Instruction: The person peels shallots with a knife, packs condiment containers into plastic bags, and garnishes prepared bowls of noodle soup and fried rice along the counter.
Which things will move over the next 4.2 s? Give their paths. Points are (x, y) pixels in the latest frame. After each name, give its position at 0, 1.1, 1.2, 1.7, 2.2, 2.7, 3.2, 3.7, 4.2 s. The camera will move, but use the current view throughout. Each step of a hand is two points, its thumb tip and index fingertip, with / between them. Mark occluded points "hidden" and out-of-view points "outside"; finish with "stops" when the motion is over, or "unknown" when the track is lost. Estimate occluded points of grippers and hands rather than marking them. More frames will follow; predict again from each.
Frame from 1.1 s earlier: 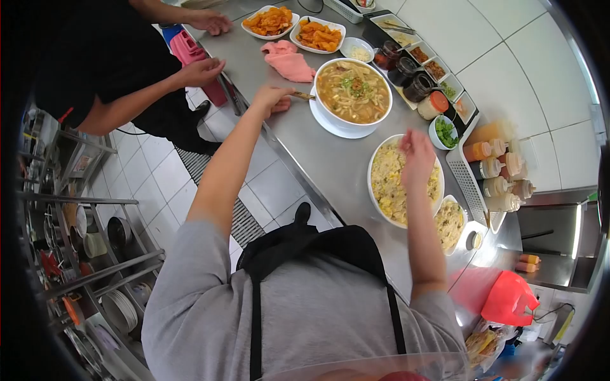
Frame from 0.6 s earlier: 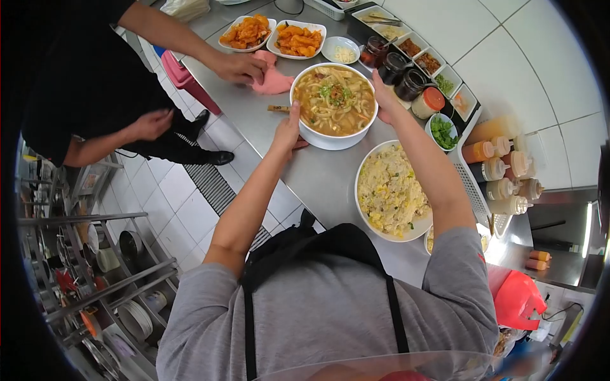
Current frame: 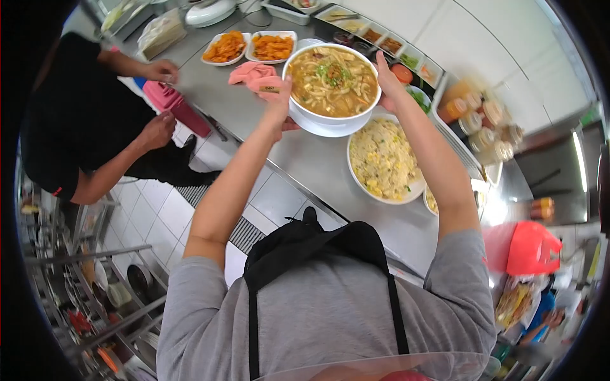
white bowl of noodle soup on a plate: (332, 84) (513, 242) (511, 240) (508, 219) stops
pink cloth: (255, 77) (255, 77) (255, 77) (255, 77) (255, 77) (255, 77) (255, 77) (261, 81) (230, 87)
small metal tongs: (343, 17) (343, 17) (343, 17) (343, 17) (343, 17) (343, 17) (343, 17) (335, 3) (311, 23)
left hand: (288, 72)/(300, 92) (518, 214)/(503, 223) (516, 210)/(503, 220) (511, 190)/(499, 199) (467, 224)/(463, 212) (180, 228)/(185, 220) (178, 129)/(184, 127) (251, 83)/(255, 72) (229, 70)/(235, 68)
right hand: (379, 51)/(360, 64) (530, 255)/(518, 245) (525, 253)/(515, 244) (519, 231)/(517, 227) (515, 230)/(523, 223) (374, 126)/(371, 119) (341, 12)/outside (335, 5)/(353, 2) (305, 15)/(322, 15)

